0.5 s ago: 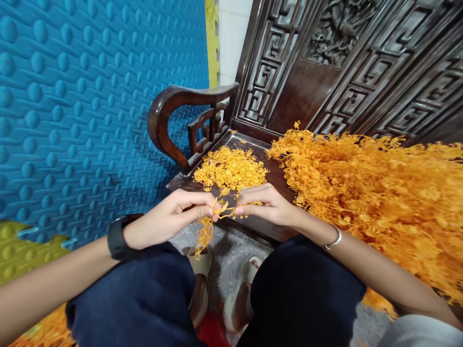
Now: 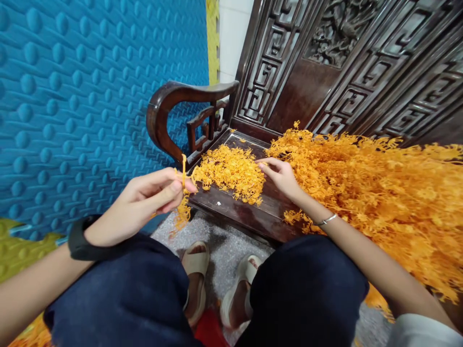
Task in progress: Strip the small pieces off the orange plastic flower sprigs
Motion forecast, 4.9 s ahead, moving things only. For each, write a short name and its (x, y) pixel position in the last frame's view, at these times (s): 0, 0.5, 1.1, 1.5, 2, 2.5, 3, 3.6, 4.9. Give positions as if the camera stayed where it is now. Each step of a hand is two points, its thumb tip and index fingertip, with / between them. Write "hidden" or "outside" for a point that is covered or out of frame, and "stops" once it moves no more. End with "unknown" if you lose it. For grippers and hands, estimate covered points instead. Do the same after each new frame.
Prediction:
orange plastic flower sprig: (182, 200) (180, 198) (190, 202) (185, 202) (187, 213) (170, 209) (178, 210) (185, 214) (181, 206)
left hand: (183, 186)/(193, 192) (190, 174)/(200, 169) (195, 175)/(209, 171) (212, 189)/(199, 163) (215, 196)/(209, 204) (192, 191)/(189, 197) (205, 195)/(202, 195) (218, 202)/(208, 209) (206, 190)/(207, 189)
right hand: (258, 166)/(254, 166) (237, 171)/(233, 160) (207, 193)/(195, 184) (204, 191)/(199, 183) (214, 189)/(220, 187) (251, 159)/(252, 154) (207, 201)/(206, 195) (209, 199)/(217, 199) (202, 203)/(209, 204)

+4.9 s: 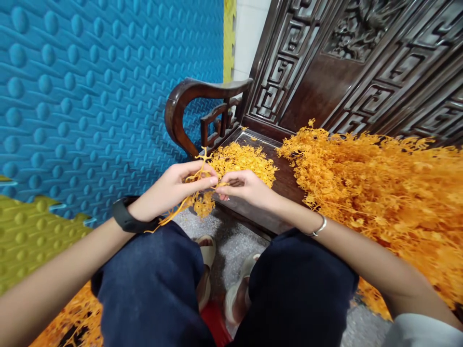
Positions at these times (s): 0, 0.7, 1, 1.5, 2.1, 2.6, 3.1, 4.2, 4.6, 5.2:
orange plastic flower sprig: (194, 195) (182, 203) (168, 197) (197, 194) (197, 202) (195, 196) (191, 198) (170, 197) (183, 193) (182, 190)
left hand: (218, 181)/(218, 180) (206, 190)/(199, 198) (189, 177)/(184, 184) (217, 176)/(214, 177) (222, 184)/(218, 185) (220, 173)/(216, 173) (226, 178)/(220, 179) (208, 169)/(202, 170) (208, 160)/(206, 159) (204, 158)/(203, 154)
right hand: (213, 193)/(219, 195) (253, 179)/(256, 187) (266, 164)/(264, 161) (221, 182)/(214, 172) (223, 192)/(235, 197) (224, 182)/(232, 190) (227, 188)/(237, 192) (262, 162)/(265, 170) (258, 155)/(259, 148) (216, 211)/(212, 204)

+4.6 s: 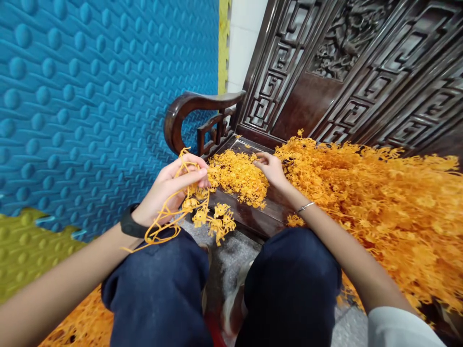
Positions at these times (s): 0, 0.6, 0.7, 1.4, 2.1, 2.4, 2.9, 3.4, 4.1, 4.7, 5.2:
orange plastic flower sprig: (187, 202) (184, 199) (187, 201) (209, 212) (192, 204) (195, 200) (194, 203) (203, 207) (201, 215) (193, 204) (205, 206)
left hand: (210, 171)/(208, 170) (205, 169)/(204, 165) (204, 169)/(204, 167) (234, 204)/(227, 207) (216, 193)/(208, 201) (216, 189)/(211, 196) (217, 193)/(209, 197) (228, 203)/(222, 199) (224, 205)/(212, 215) (217, 192)/(214, 197) (229, 197)/(227, 201)
right hand: (254, 163)/(255, 156) (217, 219)/(212, 212) (218, 213)/(220, 211) (229, 193)/(231, 190) (270, 165)/(272, 166) (255, 169)/(259, 152) (225, 200)/(215, 190) (223, 198)/(229, 187) (233, 191)/(238, 190) (265, 162)/(260, 160) (233, 204)/(225, 195)

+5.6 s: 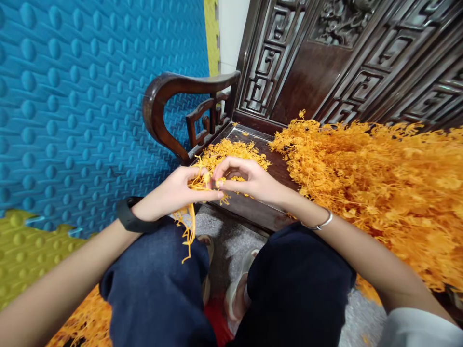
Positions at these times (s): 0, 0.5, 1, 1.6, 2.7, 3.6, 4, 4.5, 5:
orange plastic flower sprig: (192, 200) (187, 195) (167, 194) (180, 195) (157, 180) (195, 183) (188, 186) (195, 187) (192, 203)
left hand: (224, 196)/(209, 193) (217, 182)/(217, 191) (195, 178)/(197, 181) (209, 178)/(208, 181) (181, 170)/(181, 168) (205, 173)/(205, 143) (213, 176)/(209, 170) (215, 176)/(215, 199) (221, 185)/(206, 213)
right hand: (217, 186)/(220, 182) (219, 176)/(222, 177) (257, 147)/(256, 147) (205, 191)/(212, 193) (243, 207)/(247, 213) (203, 169)/(205, 170) (222, 160)/(229, 160) (215, 169)/(215, 160) (222, 165)/(231, 166)

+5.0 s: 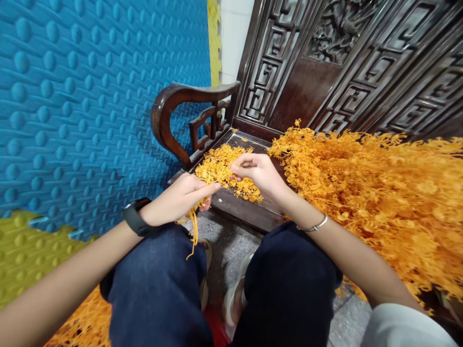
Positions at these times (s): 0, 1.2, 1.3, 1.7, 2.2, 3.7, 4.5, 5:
orange plastic flower sprig: (197, 204) (196, 195) (198, 191) (199, 188) (201, 189) (246, 194) (256, 178) (265, 161)
left hand: (224, 188)/(209, 214) (217, 167)/(218, 196) (214, 159)/(219, 185) (207, 156)/(219, 162) (208, 158)/(221, 164) (236, 147)/(244, 161) (243, 147)/(248, 154) (254, 136)/(262, 140)
right hand: (225, 169)/(233, 170) (269, 141)/(270, 141) (259, 143)/(258, 144) (251, 150)/(254, 150) (214, 180)/(211, 168) (246, 163)/(250, 180) (249, 155)/(258, 169) (270, 138)/(271, 155)

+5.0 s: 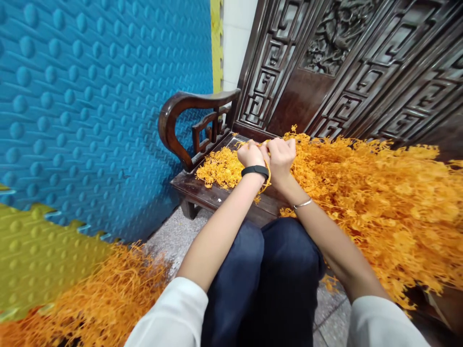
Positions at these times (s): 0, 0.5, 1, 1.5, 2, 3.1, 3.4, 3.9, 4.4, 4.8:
orange plastic flower sprig: (262, 164) (241, 159) (219, 154) (213, 175) (214, 174) (206, 184) (210, 186) (183, 176) (202, 178) (207, 170)
small orange flower piece: hidden (264, 109) (250, 139) (244, 155) hidden hidden hidden hidden hidden hidden
right hand: (266, 143)/(267, 158) (268, 107)/(259, 122) (250, 143)/(249, 148) (243, 155)/(244, 154) (220, 172)/(222, 166) (231, 162)/(233, 160) (235, 159)/(238, 161) (257, 154)/(256, 153) (234, 162)/(231, 158) (217, 179)/(217, 166)

